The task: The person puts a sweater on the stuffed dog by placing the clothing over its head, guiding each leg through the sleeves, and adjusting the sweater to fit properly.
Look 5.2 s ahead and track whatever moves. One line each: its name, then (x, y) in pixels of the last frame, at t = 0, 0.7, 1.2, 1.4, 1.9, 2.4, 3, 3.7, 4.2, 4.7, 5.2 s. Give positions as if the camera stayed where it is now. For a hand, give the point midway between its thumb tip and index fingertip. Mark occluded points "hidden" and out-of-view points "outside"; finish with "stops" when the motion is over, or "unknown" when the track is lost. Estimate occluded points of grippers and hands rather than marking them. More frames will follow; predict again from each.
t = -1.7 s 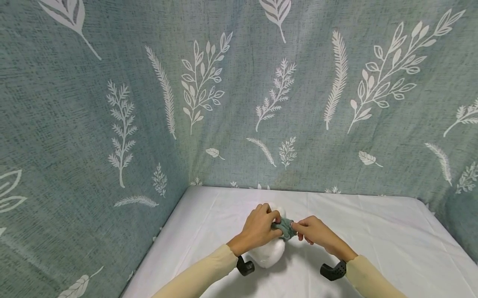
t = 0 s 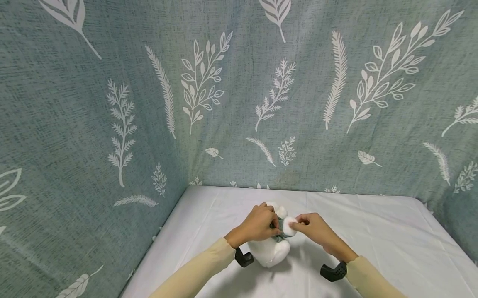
white stuffed dog: (272, 242) (272, 241) (275, 241) (274, 241) (276, 240) (282, 240) stops
small green sweater: (280, 230) (278, 230) (280, 231) (279, 231) (283, 230) (292, 232) (288, 225) (285, 223) stops
left hand: (272, 230) (271, 227) (269, 227) (267, 227) (274, 220) (275, 221) (268, 228) (265, 229) (269, 225) (275, 227) (268, 217)
right hand: (283, 224) (285, 226) (291, 230) (291, 231) (293, 235) (301, 242) (301, 237) (285, 230) (279, 227) (280, 227) (280, 221)

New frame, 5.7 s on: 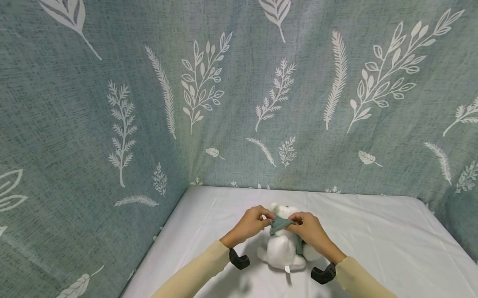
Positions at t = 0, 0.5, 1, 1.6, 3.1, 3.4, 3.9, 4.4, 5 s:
white stuffed dog: (285, 239) (286, 238) (286, 239) (283, 239) (280, 238) (280, 237) (278, 236) stops
left hand: (268, 219) (271, 218) (271, 225) (267, 230) (268, 220) (269, 221) (263, 218) (257, 220) (264, 223)

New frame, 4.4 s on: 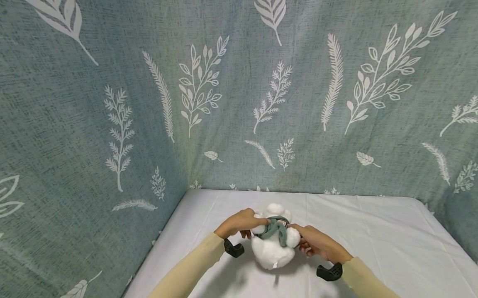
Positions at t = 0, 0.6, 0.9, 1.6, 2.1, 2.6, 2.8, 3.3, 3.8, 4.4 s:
white stuffed dog: (275, 238) (276, 237) (280, 225) (284, 218) (286, 227) (285, 228) (285, 228) (284, 228) (285, 229) (288, 231)
small green sweater: (277, 229) (277, 228) (280, 222) (285, 234) (287, 244) stops
left hand: (256, 222) (263, 225) (265, 223) (268, 227) (270, 233) (270, 233) (270, 233) (264, 215) (282, 207) (290, 215)
right hand: (284, 230) (281, 228) (284, 222) (288, 225) (288, 230) (288, 234) (288, 234) (293, 235) stops

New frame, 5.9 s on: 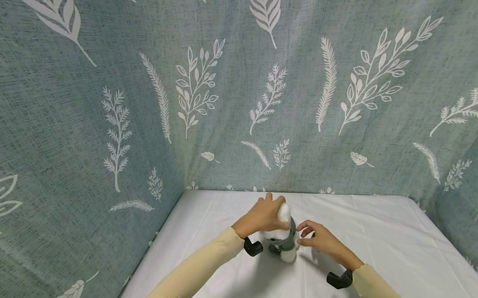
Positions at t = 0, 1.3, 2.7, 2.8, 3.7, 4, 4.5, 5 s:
white stuffed dog: (282, 233) (276, 237) stops
small green sweater: (287, 240) (277, 241) stops
left hand: (278, 215) (275, 222) (273, 223) (274, 223) (269, 220) stops
right hand: (290, 235) (282, 228) (283, 225) (282, 226) (290, 234) (287, 241) (294, 251) (277, 232)

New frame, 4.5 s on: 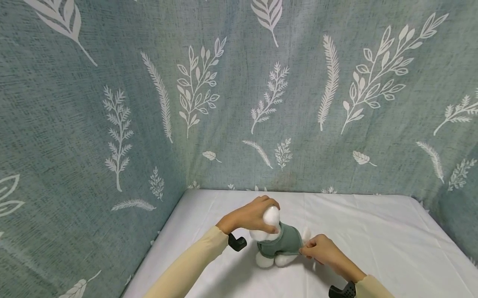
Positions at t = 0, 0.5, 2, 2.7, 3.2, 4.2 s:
white stuffed dog: (276, 238) (275, 238) (276, 237) (272, 233) (271, 234) (288, 220)
left hand: (272, 219) (273, 220) (273, 215) (257, 219) (261, 221) (271, 229)
right hand: (296, 251) (278, 231) (290, 229) (272, 252) (271, 251) (291, 229)

